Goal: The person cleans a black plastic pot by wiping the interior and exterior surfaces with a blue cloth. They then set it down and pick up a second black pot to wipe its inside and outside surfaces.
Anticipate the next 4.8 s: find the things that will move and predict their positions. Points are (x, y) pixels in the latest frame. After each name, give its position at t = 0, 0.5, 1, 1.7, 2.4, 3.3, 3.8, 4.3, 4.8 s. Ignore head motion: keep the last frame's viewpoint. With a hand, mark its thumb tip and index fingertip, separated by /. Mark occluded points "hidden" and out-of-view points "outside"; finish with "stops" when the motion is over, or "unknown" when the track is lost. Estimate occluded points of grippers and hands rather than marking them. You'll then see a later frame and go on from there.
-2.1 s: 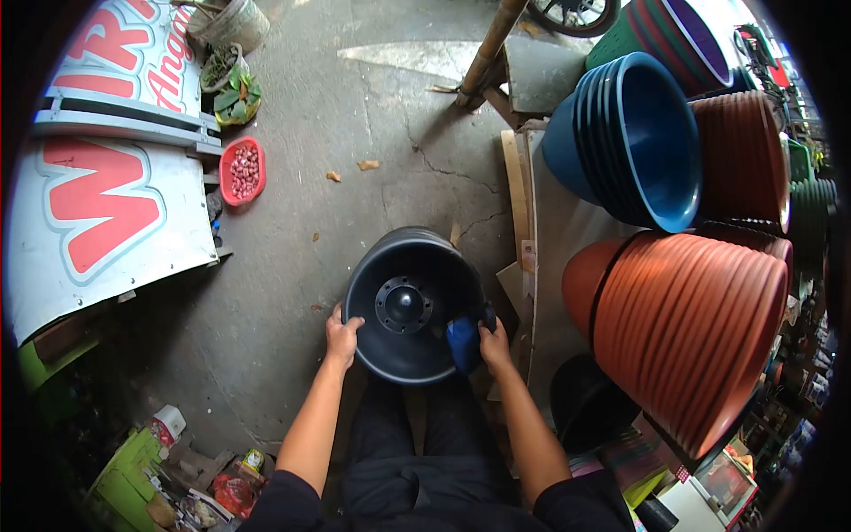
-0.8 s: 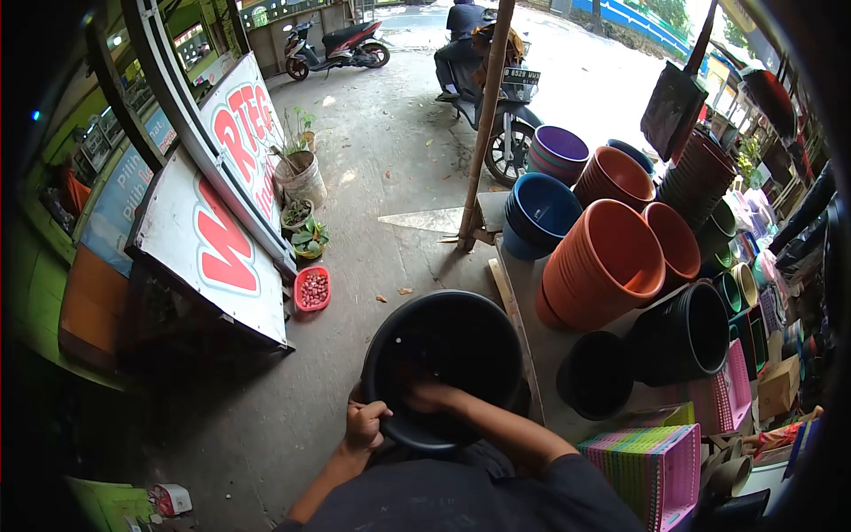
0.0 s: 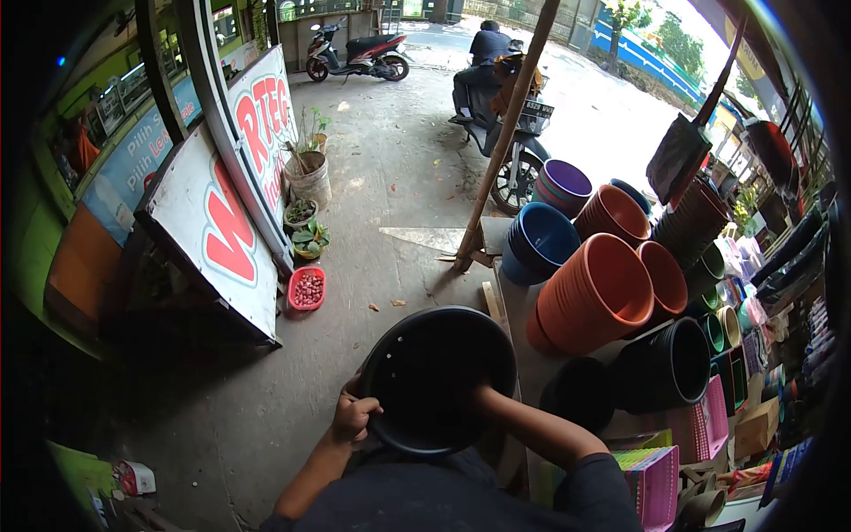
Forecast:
black plastic pot: (439, 380) (436, 378) (440, 372) (406, 363) (413, 363) (412, 381) (387, 345) (361, 342) (354, 354)
blue cloth: hidden hidden hidden hidden (387, 416) (409, 339) (377, 412) (403, 397) (405, 400)
left hand: (377, 409)/(383, 377) (371, 405)/(377, 374) (377, 403)/(378, 375) (357, 387)/(361, 354) (360, 380)/(361, 362) (369, 388)/(368, 370) (341, 383)/(337, 368) (302, 364)/(302, 338) (302, 374)/(278, 325)
right hand: (456, 398)/(453, 389) (409, 412)/(407, 402) (404, 339)/(407, 337) (437, 407)/(434, 390) (393, 425)/(393, 424) (447, 301)/(414, 308) (377, 455)/(375, 405) (397, 418)/(380, 399) (399, 427)/(386, 406)

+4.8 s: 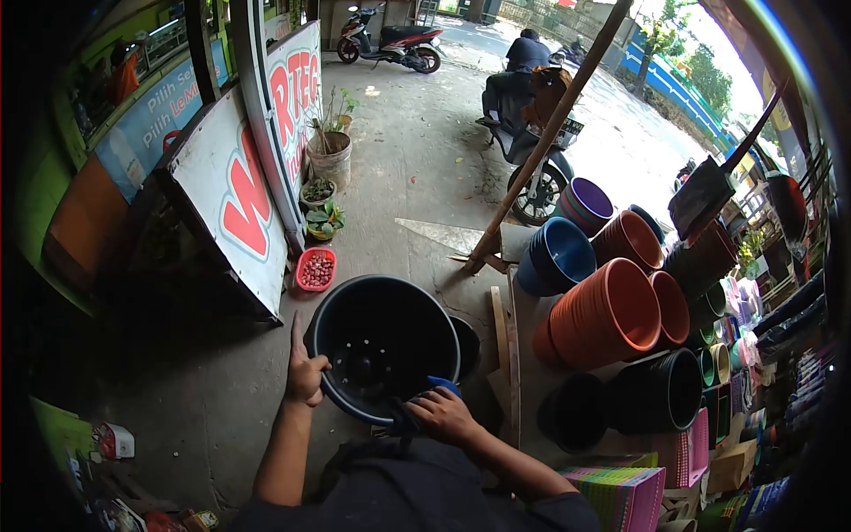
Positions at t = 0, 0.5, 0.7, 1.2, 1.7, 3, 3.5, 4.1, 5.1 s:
black plastic pot: (383, 348) (381, 349) (392, 338) (399, 345) (411, 366) (434, 369) (427, 368) (422, 324) (421, 367)
blue cloth: (425, 399) (419, 400) (419, 393) (434, 397) (485, 370) (404, 362) (409, 360) (414, 358) (470, 337)
left hand: (328, 365)/(306, 311) (330, 359)/(331, 313) (356, 378)/(329, 345) (374, 379)/(361, 345) (362, 415)/(369, 417) (362, 387)/(378, 386) (310, 365)/(350, 347) (349, 341)/(382, 335) (385, 366)/(393, 361)
right hand: (416, 425)/(407, 403) (415, 422)/(404, 402) (413, 412)/(403, 394) (428, 417)/(418, 398) (482, 400)/(472, 385) (400, 419)/(382, 375) (495, 342)/(475, 330) (402, 408)/(395, 365) (443, 363)/(457, 323)

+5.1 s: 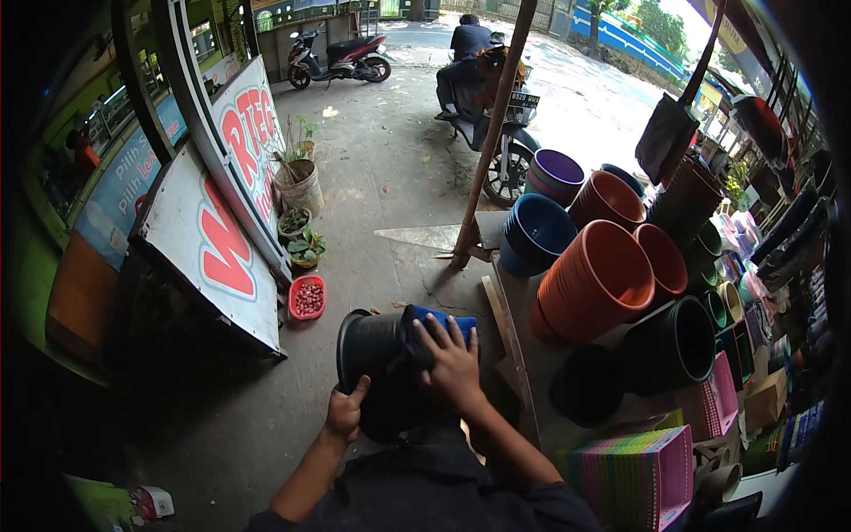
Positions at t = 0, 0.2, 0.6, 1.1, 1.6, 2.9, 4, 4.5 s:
black plastic pot: (396, 372) (402, 379) (381, 373) (363, 366) (505, 374) (591, 385) stops
blue cloth: (440, 334) (477, 316) (453, 349) (499, 391) (564, 408) (591, 430) (540, 432) (482, 380)
left hand: (364, 378)/(374, 371) (347, 382)/(362, 373) (326, 373)/(347, 366) (314, 379)/(326, 370) (481, 425)/(489, 420) (560, 399)/(561, 400) (546, 396)/(561, 390) (419, 398)/(419, 394)
right hand: (420, 364)/(424, 323) (487, 320)/(479, 318) (445, 393)/(438, 338) (523, 394)/(505, 381) (572, 414)/(565, 406) (584, 427)/(598, 429) (555, 428)/(546, 430) (490, 377)/(486, 380)

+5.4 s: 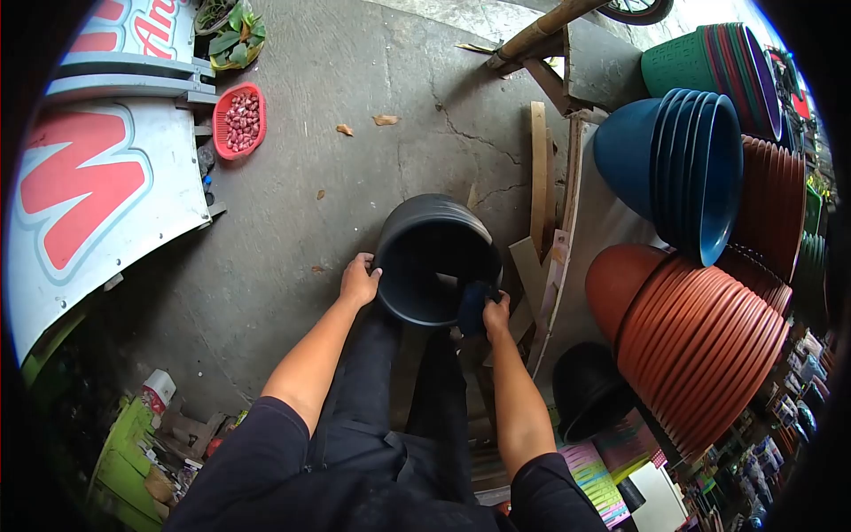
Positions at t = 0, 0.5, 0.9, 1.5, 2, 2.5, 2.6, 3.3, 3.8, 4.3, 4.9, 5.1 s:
black plastic pot: (436, 263) (444, 315) (469, 452) outside outside outside outside outside outside outside outside outside
blue cloth: (475, 307) (483, 350) (511, 424) hidden hidden hidden hidden hidden hidden (568, 493) outside outside
left hand: (378, 271)/(369, 258) (375, 295)/(378, 277) (382, 418)/(373, 374) (459, 516)/(478, 502) outside outside outside outside outside outside outside outside
right hand: (487, 299)/(498, 292) (503, 337)/(504, 325) (503, 444)/(507, 414) (504, 423)/(515, 406) (478, 461)/(485, 457) (499, 454)/(513, 432) (477, 469)/(482, 455) (451, 493)/(441, 462) (525, 495)/(499, 470) (557, 494)/(555, 498) outside outside

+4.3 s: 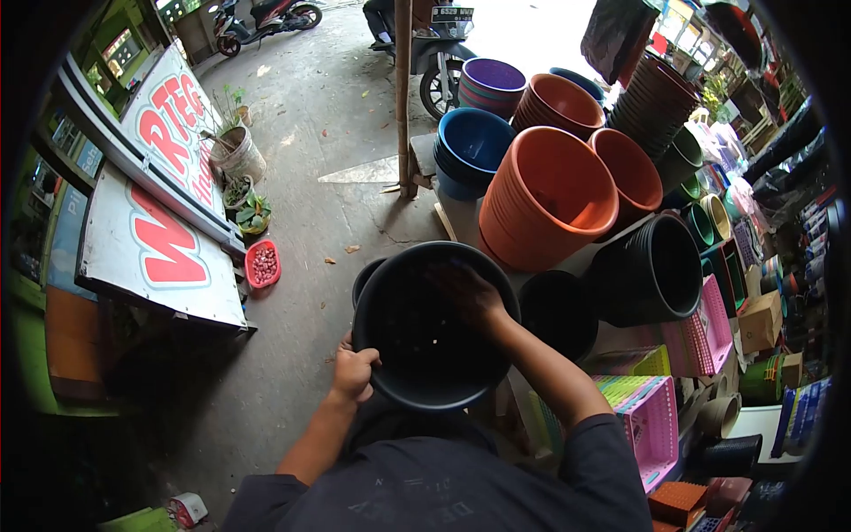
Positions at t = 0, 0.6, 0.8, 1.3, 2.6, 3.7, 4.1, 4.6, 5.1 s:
black plastic pot: (435, 326) (442, 326) (441, 310) (428, 316) (429, 311) (410, 290) (402, 306) (425, 317) (438, 350)
blue cloth: (449, 281) (423, 293) (434, 282) (490, 260) (390, 372) (418, 362) (434, 370) (431, 382) (521, 350)
left hand: (379, 356)/(380, 336) (395, 351)/(384, 317) (386, 348)/(385, 312) (363, 345)/(373, 309) (374, 337)/(371, 318) (374, 342)/(341, 313) (347, 335)/(337, 288) (358, 325)/(347, 283) (399, 372)/(405, 363)
right hand: (455, 299)/(436, 281) (443, 258)/(412, 262) (442, 270)/(412, 278) (474, 292)/(458, 267) (405, 396)/(401, 352) (428, 375)/(417, 359) (437, 384)/(424, 370) (445, 390)/(434, 372) (521, 373)/(522, 342)

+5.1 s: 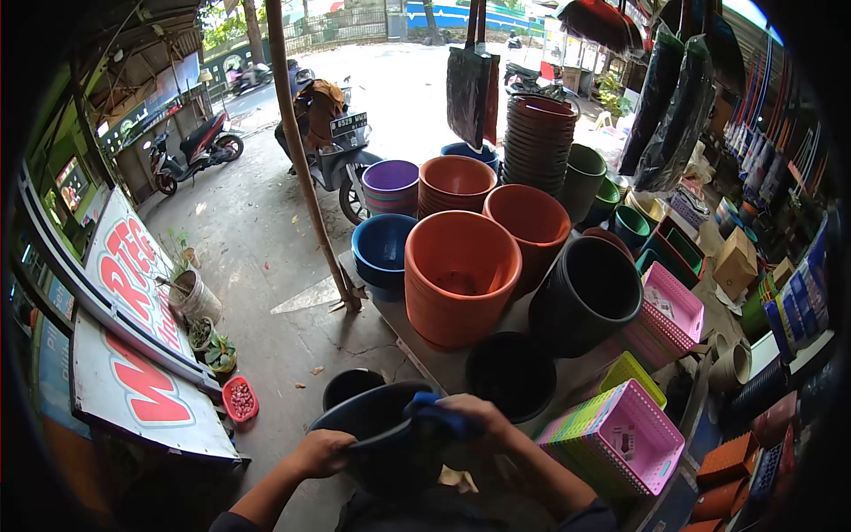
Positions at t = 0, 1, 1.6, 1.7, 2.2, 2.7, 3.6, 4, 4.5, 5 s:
black plastic pot: (382, 436) (371, 402) (358, 418) (353, 407) (322, 377) (345, 394) (323, 388) (383, 423) (394, 412) (362, 389)
blue cloth: (440, 416) (357, 397) (355, 404) (354, 405) (353, 410) (308, 391) (346, 381) (426, 351) (464, 380) (428, 403)
left hand: (354, 461)/(357, 453) (328, 432)/(339, 427) (270, 442)/(299, 421) (263, 426)/(303, 408) (257, 405)/(292, 382) (280, 427)/(308, 431) (301, 417)/(320, 412) (323, 436)/(345, 429) (338, 419)/(358, 415) (298, 396)/(323, 390)
right hand: (449, 435)/(437, 410) (345, 459)/(330, 411) (427, 350)/(394, 356) (447, 361)/(414, 368) (344, 463)/(334, 429) (325, 465)/(289, 428) (328, 432)/(325, 380) (445, 354)/(431, 366) (465, 392)/(464, 370) (445, 435)/(424, 399)

